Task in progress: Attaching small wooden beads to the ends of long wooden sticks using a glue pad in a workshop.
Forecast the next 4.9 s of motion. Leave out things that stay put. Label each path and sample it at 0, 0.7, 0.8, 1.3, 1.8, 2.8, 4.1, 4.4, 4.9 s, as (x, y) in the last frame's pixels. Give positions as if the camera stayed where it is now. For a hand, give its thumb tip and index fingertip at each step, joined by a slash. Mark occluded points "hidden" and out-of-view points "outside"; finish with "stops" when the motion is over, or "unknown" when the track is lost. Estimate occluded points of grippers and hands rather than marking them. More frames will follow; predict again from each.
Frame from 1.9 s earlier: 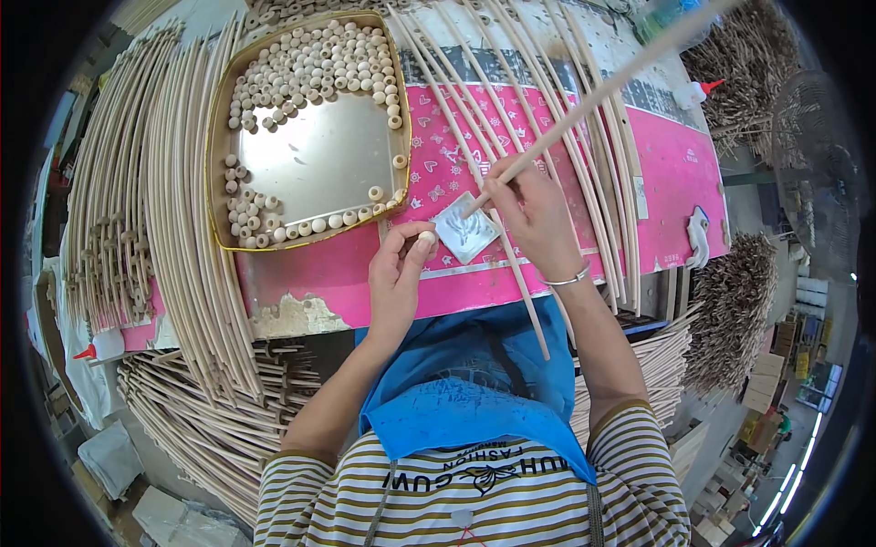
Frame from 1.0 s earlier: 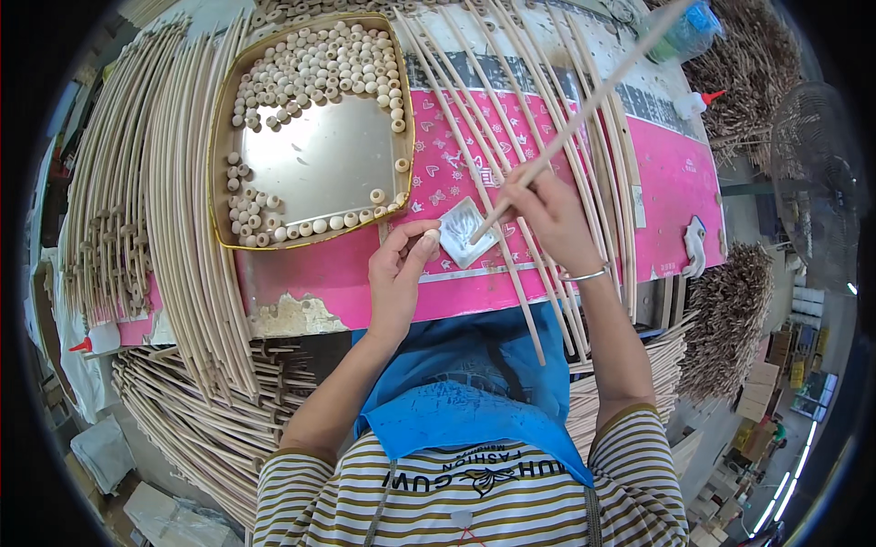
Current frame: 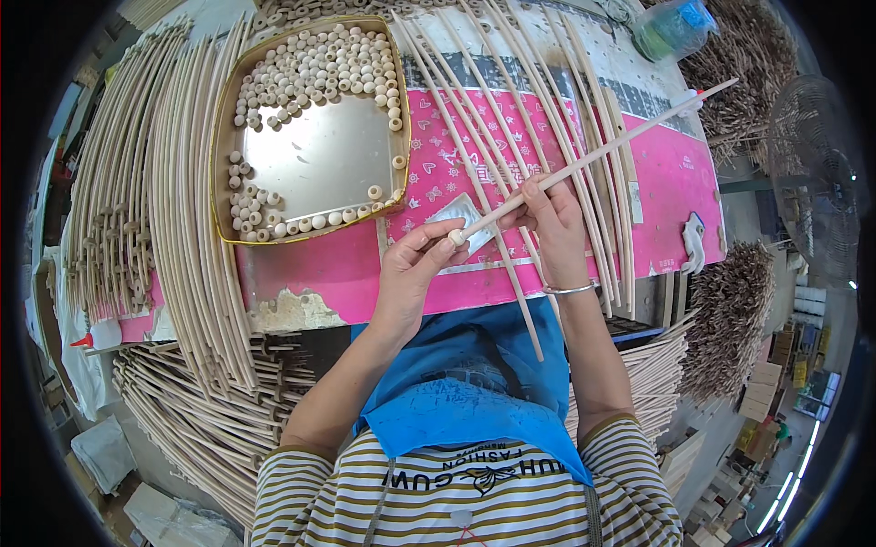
long wooden stick: (595, 156) (613, 243) (607, 252) (544, 286) (673, 347) hidden hidden hidden hidden
small wooden bead: (456, 238) (453, 205) (447, 204) (401, 158) (752, 274) hidden hidden hidden hidden
long wooden stick: (534, 141) (534, 141) (534, 141) (534, 141) (534, 141) (563, 116) (503, 111) (511, 112) (589, 148)
small wooden bead: hidden hidden hidden hidden hidden hidden (436, 232) (436, 230) (464, 227)
left hand: (449, 240)/(459, 222) (469, 208)/(468, 179) (474, 205)/(469, 178) (400, 151)/(413, 136) (609, 232)/(602, 168) (335, 162)/(339, 146) (437, 243)/(437, 226) (436, 239)/(438, 222) (463, 235)/(463, 219)
right hand: (530, 184)/(520, 188) (543, 219)/(533, 216) (527, 241)/(517, 235) (594, 350)/(598, 340) (613, 388)/(607, 382) (594, 249)/(590, 243) (452, 188)/(457, 188) (471, 189)/(475, 191) (559, 162)/(541, 175)

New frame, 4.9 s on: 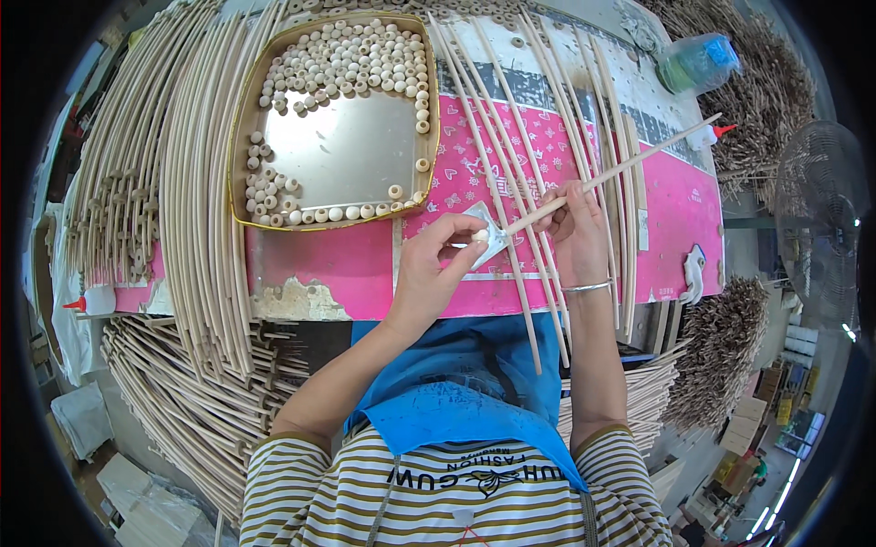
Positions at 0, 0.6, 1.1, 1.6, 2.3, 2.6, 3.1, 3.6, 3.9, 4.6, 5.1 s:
long wooden stick: (609, 174) (645, 187) (651, 206) (637, 202) (633, 203) (648, 229) (577, 289) (526, 292) (528, 295) hidden hidden
small wooden bead: (480, 237) (456, 231) (462, 227) (474, 231) (471, 237) (474, 234) (448, 189) (411, 157) (458, 123) hidden hidden
left hand: (479, 244)/(480, 228) (456, 240)/(458, 220) (462, 237)/(464, 212) (475, 241)/(473, 222) (472, 247)/(473, 227) (471, 241)/(477, 222) (462, 199)/(462, 168) (407, 149)/(432, 140) (487, 137)/(492, 107) (502, 268)/(512, 259) (339, 140)/(346, 121)
right hand: (578, 183)/(560, 194) (535, 215)/(529, 218) (584, 206)/(566, 210) (578, 203)/(559, 206) (567, 207)/(547, 213) (565, 219)/(547, 222) (602, 322)/(624, 297) (579, 366)/(582, 356) (569, 371)/(574, 360) (639, 343)/(645, 336) (575, 299)/(581, 296)

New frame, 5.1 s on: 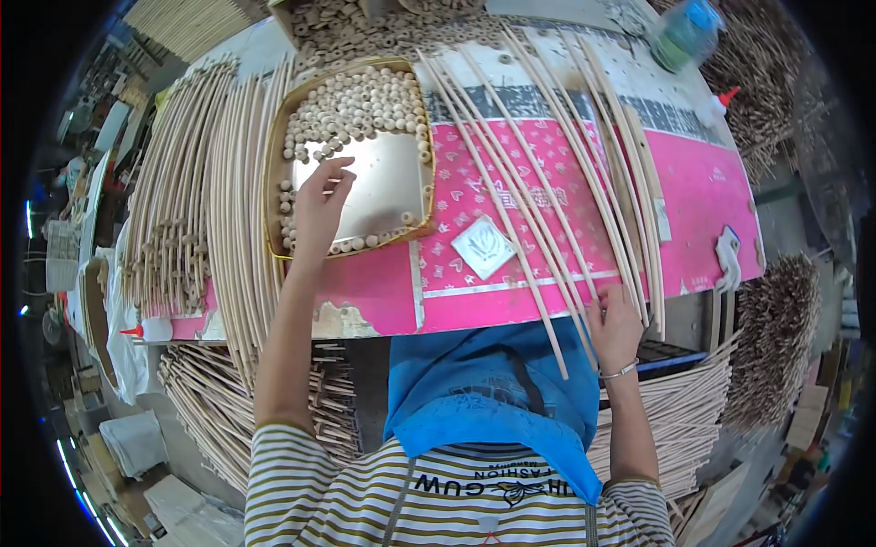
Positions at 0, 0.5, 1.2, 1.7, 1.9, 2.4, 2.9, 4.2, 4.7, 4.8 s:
long wooden stick: (549, 189) (642, 146) (467, 142) (571, 137) (630, 150) (633, 180) (654, 204) (633, 423) hidden hidden
small wooden bead: (426, 157) (414, 145) (451, 256) (455, 250) (464, 242) (477, 246) (474, 257) hidden hidden hidden
left hand: (351, 179)/(355, 161) (415, 158)/(414, 148) (456, 266)/(454, 247) (457, 259)/(456, 242) (467, 250)/(467, 233) (480, 254)/(480, 242) (472, 263)/(476, 244) (563, 161)/(554, 116) (526, 262)/(537, 239) (498, 265)/(508, 241)
right hand: (599, 300)/(604, 295) (571, 224)/(568, 221) (452, 213)/(461, 210) (515, 182)/(512, 190) (555, 178)/(545, 188) (562, 197)/(544, 205) (553, 224)/(541, 228) (638, 401)/(637, 392) (670, 397)/(677, 397) (677, 351)/(684, 343)

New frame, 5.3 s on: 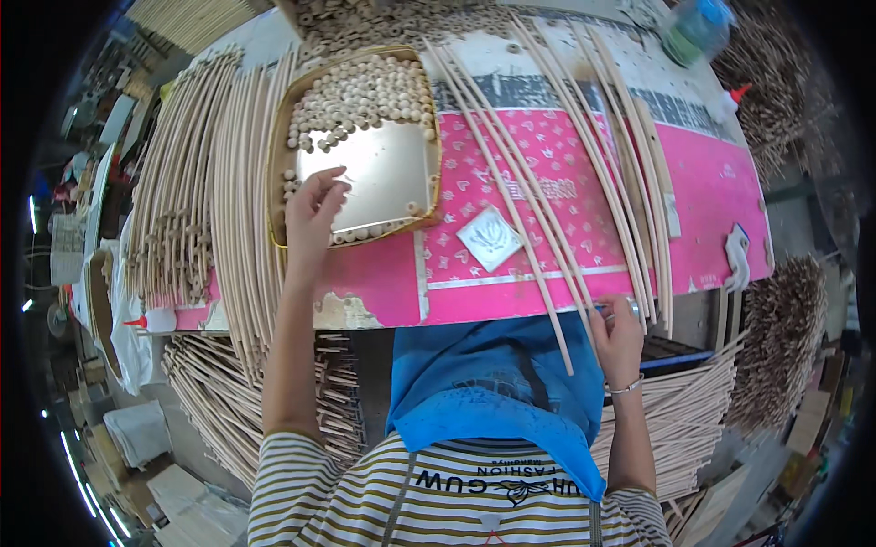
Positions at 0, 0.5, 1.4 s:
long wooden stick: (539, 193) (698, 162) (648, 175)
small wooden bead: hidden (312, 207) (481, 260)
left hand: (342, 185)/(348, 170) (325, 208)/(318, 200) (480, 272)/(479, 255)
right hand: (598, 313)/(606, 303) (613, 240)/(607, 237) (555, 209)/(549, 214)

